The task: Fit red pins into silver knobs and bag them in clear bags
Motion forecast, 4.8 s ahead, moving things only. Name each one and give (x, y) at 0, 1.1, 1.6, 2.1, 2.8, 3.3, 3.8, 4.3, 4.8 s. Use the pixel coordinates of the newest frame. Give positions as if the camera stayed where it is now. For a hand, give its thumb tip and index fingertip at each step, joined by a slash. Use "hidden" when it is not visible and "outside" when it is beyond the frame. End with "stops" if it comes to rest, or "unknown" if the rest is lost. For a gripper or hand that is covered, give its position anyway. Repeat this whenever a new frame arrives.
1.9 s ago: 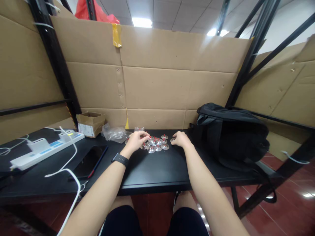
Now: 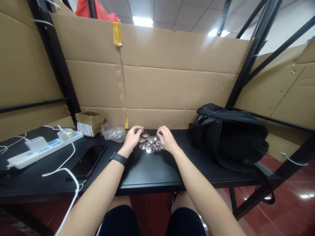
left hand: (142, 130)/(143, 129) (128, 139)/(131, 135) (125, 139)/(127, 133) (125, 137)/(126, 138) (145, 135)/(146, 134) (150, 140)/(151, 142) (155, 139)/(156, 135) (150, 135)/(151, 135) (148, 133)/(150, 134)
right hand: (159, 134)/(157, 135) (174, 136)/(172, 136) (173, 138)/(171, 137) (171, 138)/(170, 137) (164, 139)/(161, 136) (162, 137)/(161, 138) (155, 136)/(155, 136) (156, 140)/(155, 138) (162, 129)/(160, 130)

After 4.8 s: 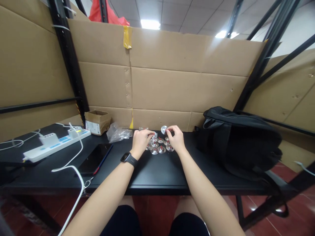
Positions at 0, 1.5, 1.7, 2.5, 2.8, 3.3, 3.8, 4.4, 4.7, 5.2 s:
silver knob with red pin: (154, 136) (157, 133) (158, 135) (162, 133) (164, 134) (165, 134) (162, 136) stops
silver knob with red pin: (164, 130) (160, 134) (161, 134) (165, 134) (167, 136) (168, 136) (166, 137) stops
small clear plastic bag: hidden hidden hidden (153, 136) (152, 138) (154, 139) (152, 133) (152, 128) (154, 129) (156, 134)
left hand: (154, 135)/(156, 135) (156, 133)/(157, 131) (157, 134)/(160, 133) (150, 132)/(153, 129) (150, 142)/(151, 138) (153, 141)/(155, 142) (153, 136)/(150, 133) (152, 132)/(153, 131) (154, 137)/(149, 127) (155, 141)/(159, 134)
right hand: (167, 131)/(166, 131) (159, 136)/(160, 128) (161, 134)/(159, 130) (160, 137)/(161, 128) (162, 139)/(163, 131) (163, 139)/(164, 133) (161, 142)/(162, 133) (159, 143)/(160, 135) (160, 140)/(161, 133) (163, 137)/(164, 132)

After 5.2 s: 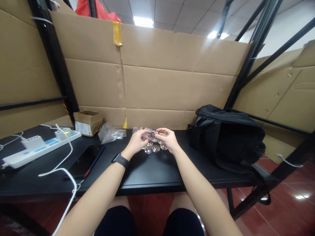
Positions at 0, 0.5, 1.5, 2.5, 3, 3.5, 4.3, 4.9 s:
small clear plastic bag: (149, 133) (150, 133) (150, 136) (150, 139) (148, 137) (144, 130) stops
left hand: (148, 140)/(152, 133) (148, 137)/(150, 134) (146, 133)/(146, 133) (147, 148)/(150, 147) (144, 142)/(148, 138) (146, 139)/(150, 138) (149, 138)/(152, 133) (149, 135)/(150, 132)
right hand: (156, 136)/(157, 131) (155, 138)/(156, 132) (155, 138)/(156, 133) (155, 142)/(156, 137) (151, 144)/(152, 136) (150, 143)/(151, 137) (151, 139)/(149, 134) (156, 135)/(154, 132)

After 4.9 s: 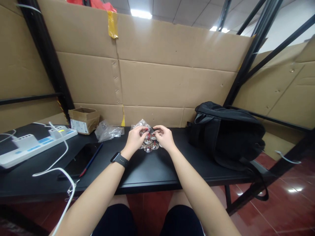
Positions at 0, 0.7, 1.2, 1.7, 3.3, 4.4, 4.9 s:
silver knob with red pin: (149, 132) (147, 129) (147, 127) (157, 132) (152, 133) (145, 127) (145, 127)
silver knob with red pin: (151, 133) (149, 131) (148, 129) (158, 135) (153, 135) (148, 126) (148, 126)
small clear plastic bag: (143, 127) (149, 134) (147, 127) (157, 131) (152, 132) (146, 126) (146, 126)
left hand: (148, 132)/(148, 129) (149, 134)/(147, 132) (149, 124)/(150, 123) (154, 123)/(153, 118) (149, 130)/(149, 130) (133, 130)/(137, 128) (111, 128)/(107, 122)
right hand: (155, 133)/(153, 130) (151, 135)/(149, 136) (151, 125)/(150, 125) (157, 122)/(155, 121) (156, 131)/(155, 130) unknown

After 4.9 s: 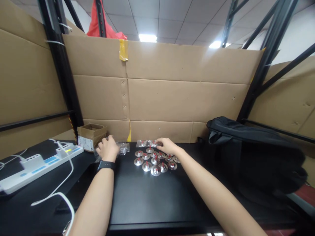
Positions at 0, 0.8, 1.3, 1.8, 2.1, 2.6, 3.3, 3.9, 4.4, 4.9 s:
silver knob with red pin: hidden hidden (172, 142) (172, 146) (163, 151) (162, 149) (159, 147) (158, 145) (159, 144) (168, 141)
silver knob with red pin: hidden hidden (177, 159) (177, 159) (177, 159) (177, 159) (169, 150) (163, 146) (162, 145) (171, 142)
left hand: (116, 146)/(113, 138) (114, 148)/(113, 142) (132, 137)/(134, 137) (140, 148)/(146, 145) (164, 154)/(166, 151) (160, 150)/(164, 148) (158, 146)/(159, 142) (159, 145)/(156, 141) (159, 142)/(156, 138) (139, 141)/(136, 139)
right hand: (158, 147)/(154, 145) (156, 145)/(154, 145) (171, 142)/(172, 142) (173, 145)/(174, 145) (164, 153)/(165, 153) (177, 160)/(176, 156) (169, 148)/(169, 150) (165, 144)/(164, 145) (163, 144)/(162, 142) (169, 143)/(171, 139)

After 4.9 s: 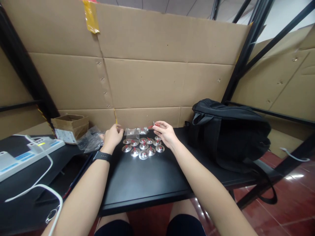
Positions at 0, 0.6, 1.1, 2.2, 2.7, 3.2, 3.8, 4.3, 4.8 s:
silver knob with red pin: (154, 125) (156, 126) (159, 124) (155, 132) (156, 130) (158, 128) (148, 136) (149, 135) (146, 135)
silver knob with red pin: (157, 126) (159, 127) (161, 125) (158, 132) (159, 131) (161, 129) (153, 135) (153, 135) (150, 135)
small clear plastic bag: hidden (139, 127) (143, 126) (143, 139) (144, 139) (142, 140) (141, 130) (140, 124) (141, 126)
left hand: (125, 129)/(123, 127) (133, 131)/(133, 123) (140, 133)/(141, 127) (144, 143)/(145, 139) (140, 142)/(143, 141) (140, 143)/(141, 143) (139, 136)/(144, 137) (142, 136)/(148, 130) (143, 138)/(148, 130)
right hand: (155, 127)/(157, 124) (156, 128)/(158, 125) (158, 127)/(161, 124) (154, 136)/(156, 131) (155, 135)/(157, 130) (158, 132)/(159, 129) (147, 139)/(150, 135) (147, 139)/(149, 135) (148, 134)/(149, 131)

